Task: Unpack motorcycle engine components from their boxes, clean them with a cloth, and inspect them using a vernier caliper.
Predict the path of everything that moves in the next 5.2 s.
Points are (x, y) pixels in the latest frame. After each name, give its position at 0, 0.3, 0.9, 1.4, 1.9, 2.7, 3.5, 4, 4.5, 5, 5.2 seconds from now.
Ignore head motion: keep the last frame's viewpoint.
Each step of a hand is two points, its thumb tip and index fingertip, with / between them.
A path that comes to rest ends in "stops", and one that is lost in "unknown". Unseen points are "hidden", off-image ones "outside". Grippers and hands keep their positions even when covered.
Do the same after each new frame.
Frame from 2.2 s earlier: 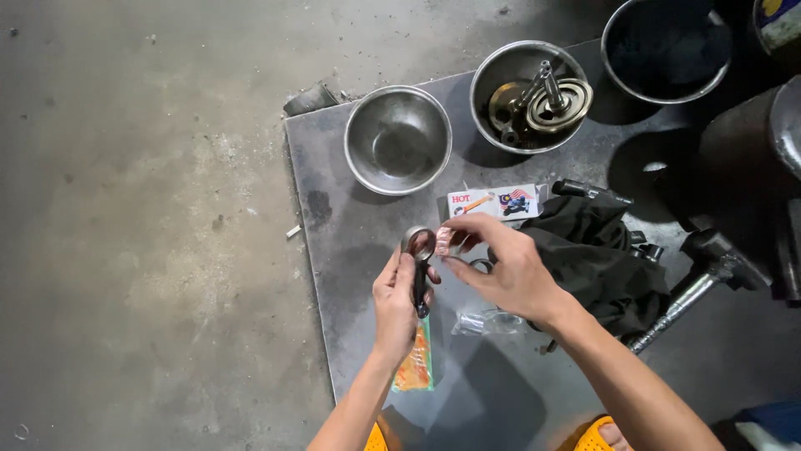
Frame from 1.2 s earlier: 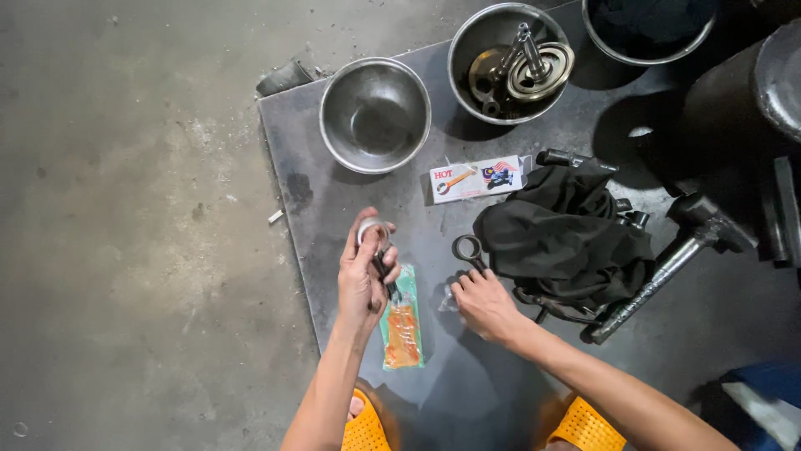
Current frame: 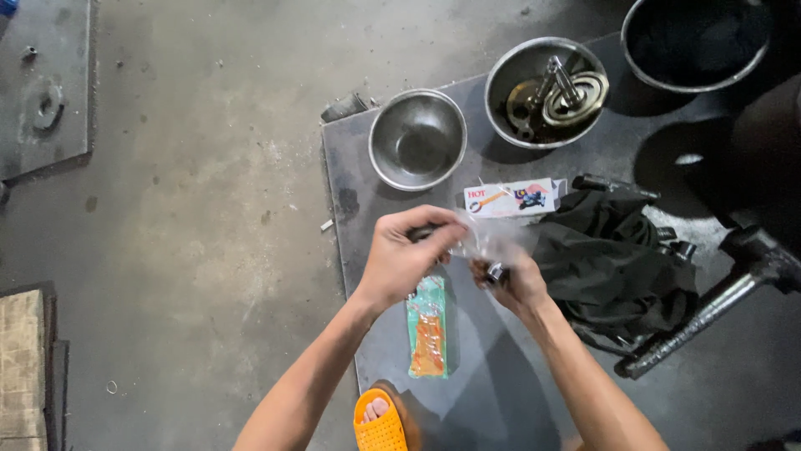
shiny steel connecting rod: (422, 233) (416, 297) (432, 303) (422, 308) (424, 314) (432, 305) (447, 299) (448, 301) (453, 299) (454, 294) (459, 283)
copper needle bearing: hidden hidden hidden (445, 271) (445, 272) (471, 285) (452, 286) (450, 287) (456, 286) (459, 282) (465, 273)
steel crank pin: (496, 272) (504, 285) hidden hidden (505, 276) (486, 283) (463, 288) (460, 289) (466, 289) (468, 285) (476, 276)
small clear plastic bag: (491, 238) (477, 251) (442, 244) stops
left hand: (459, 234)/(463, 228) (448, 262)/(451, 264) (397, 256)/(443, 248) (447, 287)/(443, 262) (442, 285)/(450, 264) (457, 290)/(461, 275) (433, 283)/(450, 254) (436, 285)/(449, 260) (445, 284)/(459, 266) (448, 286)/(458, 268) (458, 277)/(456, 250)
right hand: (504, 240)/(483, 243) (494, 250)/(487, 269) (438, 297)/(436, 276) (493, 295)/(499, 287) (497, 294)/(490, 257) (486, 298)/(481, 273) (464, 304)/(466, 276) (461, 304)/(462, 277) (467, 303)/(469, 277) (473, 299)/(473, 278) (477, 286)/(475, 269)

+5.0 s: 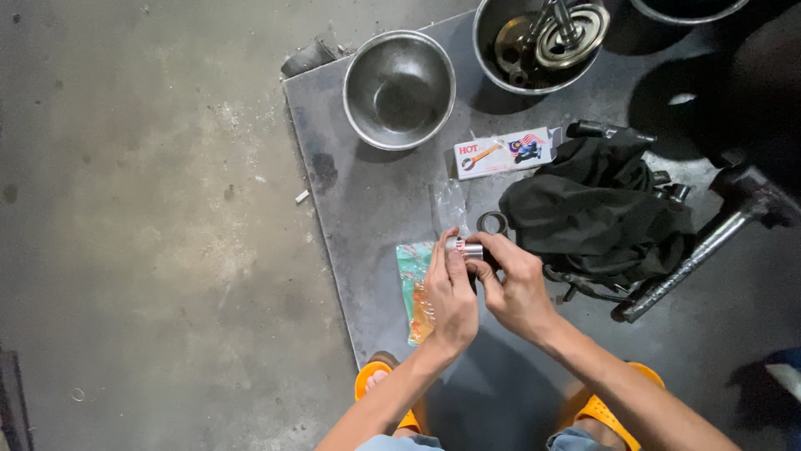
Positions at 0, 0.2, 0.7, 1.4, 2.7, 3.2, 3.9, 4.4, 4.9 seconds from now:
shiny steel connecting rod: (456, 261) (460, 250) (503, 247) (496, 251) (498, 245) (490, 270) (394, 127) (398, 142) (398, 145)
copper needle bearing: (459, 248) (465, 238) (520, 245) (512, 244) (509, 248) (450, 178) (395, 112) (402, 128) (402, 130)
steel crank pin: (469, 251) (476, 240) (520, 251) (510, 254) (512, 250) (451, 174) (395, 105) (402, 122) (401, 123)
left hand: (450, 253)/(457, 233) (459, 243)/(453, 214) (496, 258)/(491, 229) (495, 269)/(487, 239) (470, 251)/(476, 223) (477, 265)/(469, 193) (394, 139)/(403, 146) (391, 150)/(398, 179) (436, 224)/(419, 232)
right hand: (475, 265)/(474, 243) (479, 251)/(475, 233) (537, 204)/(504, 220) (529, 211)/(507, 227) (519, 223)/(501, 247) (502, 247)/(504, 256) (479, 227)/(479, 238) (504, 205)/(511, 196) (500, 176)/(506, 167)

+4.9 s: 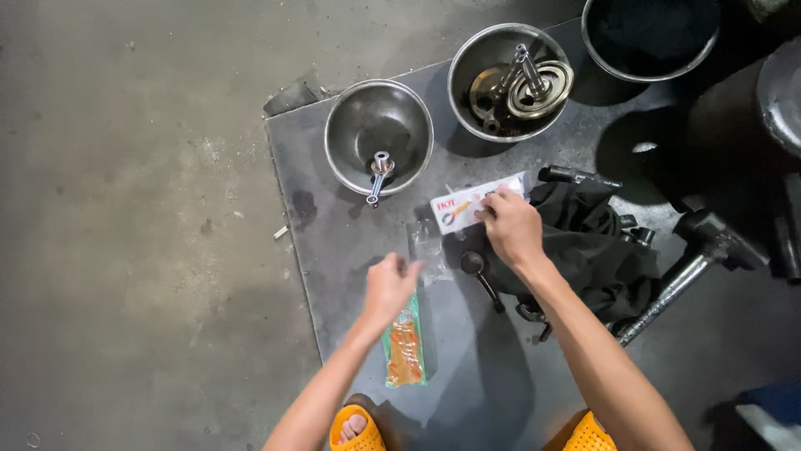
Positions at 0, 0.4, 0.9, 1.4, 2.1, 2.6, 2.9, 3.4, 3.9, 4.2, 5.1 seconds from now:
small clear plastic bag: (428, 251) (420, 269) (473, 272) hidden hidden hidden hidden hidden hidden hidden hidden
green and orange plastic packet: (403, 342) (403, 342) (425, 329) (436, 269) (449, 262) (454, 283) (518, 264) (569, 253) (510, 227) (492, 249) hidden
white printed cardboard box: (478, 204) (473, 203) (477, 203) (477, 203) (477, 203) (477, 203) (477, 203) (467, 207) (429, 251) (425, 258) (481, 255)
left hand: (417, 258)/(401, 265) (424, 265)/(421, 266) (413, 313)/(401, 302) (438, 258)/(443, 249) (449, 264)/(456, 255) (451, 278)/(451, 273) (489, 246)/(485, 211) (473, 229)/(501, 186) (452, 268)/(458, 203) (449, 271)/(462, 217) (493, 282)/(499, 215)
right hand: (479, 212)/(485, 203) (478, 226)/(486, 204) (484, 254)/(482, 249) (452, 262)/(454, 228) (467, 274)/(462, 241) (485, 273)/(479, 257) (525, 267)/(520, 256) (575, 266)/(579, 255) (511, 226)/(520, 212) (490, 244)/(501, 231) (539, 264)/(571, 216)

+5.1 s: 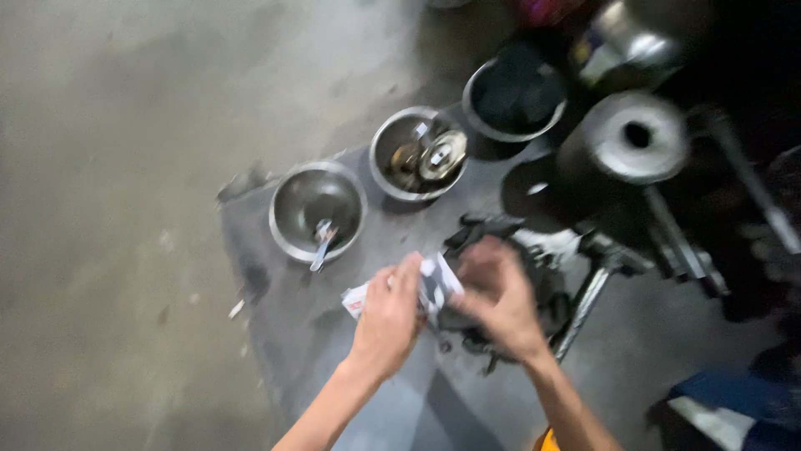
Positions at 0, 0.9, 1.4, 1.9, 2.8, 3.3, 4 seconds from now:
shiny steel connecting rod: (322, 249) (322, 249) (325, 245) (299, 218) (402, 328) (396, 324) (370, 343)
copper needle bearing: (325, 233) (325, 233) (328, 234) (350, 266) (414, 360) (411, 360) hidden
steel crank pin: (324, 227) (324, 227) (327, 230) (326, 216) (419, 362) (416, 361) (376, 371)
left hand: (426, 315)/(416, 255) (310, 288)/(298, 261) (326, 277)/(327, 261) (307, 221)/(298, 212) (394, 328)/(398, 315) (394, 320)/(400, 313) (372, 337)/(379, 334)
right hand: (460, 292)/(479, 248) (490, 283)/(482, 283) (457, 397)/(452, 396) (454, 403)/(451, 401) (425, 367)/(416, 325) (423, 371)/(419, 333) (445, 344)/(454, 335)

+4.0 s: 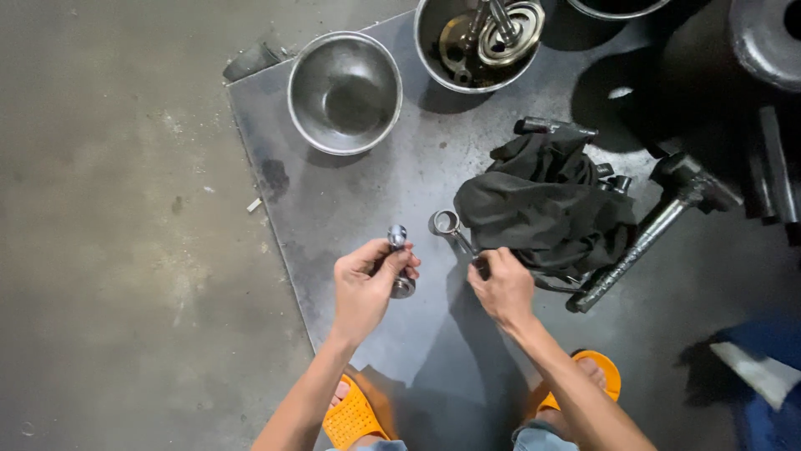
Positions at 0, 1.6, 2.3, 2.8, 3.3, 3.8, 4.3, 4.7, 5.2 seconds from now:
shiny steel connecting rod: (399, 259) hidden (406, 214) (386, 277) (377, 302) (380, 307) (389, 309) (389, 309) (378, 221)
steel crank pin: (403, 288) hidden hidden (363, 258) (337, 267) (341, 271) (364, 272) (363, 272) (342, 229)
dark steel connecting rod: (459, 241) hidden (443, 248) stops
steel vernier caliper: hidden outside (747, 200) (602, 286) (578, 300) (580, 287) (582, 294) (583, 294) (602, 267)
right hand: (472, 266)/(483, 258) outside unknown

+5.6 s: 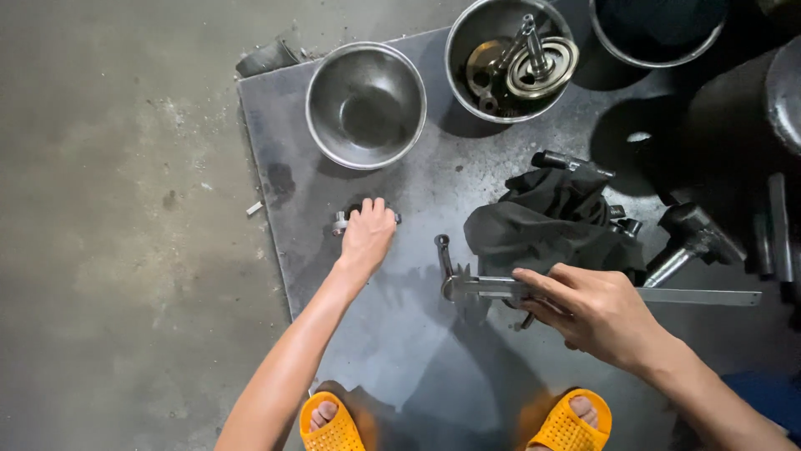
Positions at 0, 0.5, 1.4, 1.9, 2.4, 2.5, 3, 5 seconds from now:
dark steel connecting rod: (446, 264) (446, 264) (435, 256) (464, 305) (470, 323) (470, 325) (469, 331) hidden
steel vernier caliper: (603, 293) (588, 280) (601, 305) (642, 338) (655, 352) (657, 354) (647, 355) outside
left hand: (383, 229)/(384, 223) (435, 247)/(423, 240) (438, 256)/(446, 246) (449, 304)/(479, 287) (451, 322)/(489, 300) (451, 323)/(490, 302) (475, 327)/(495, 309) unknown
right hand: (529, 314)/(511, 271) (530, 300)/(517, 256) (541, 328)/(525, 273) (546, 368)/(530, 319) (555, 371)/(547, 325) (556, 374)/(549, 328) (553, 377)/(543, 330) outside

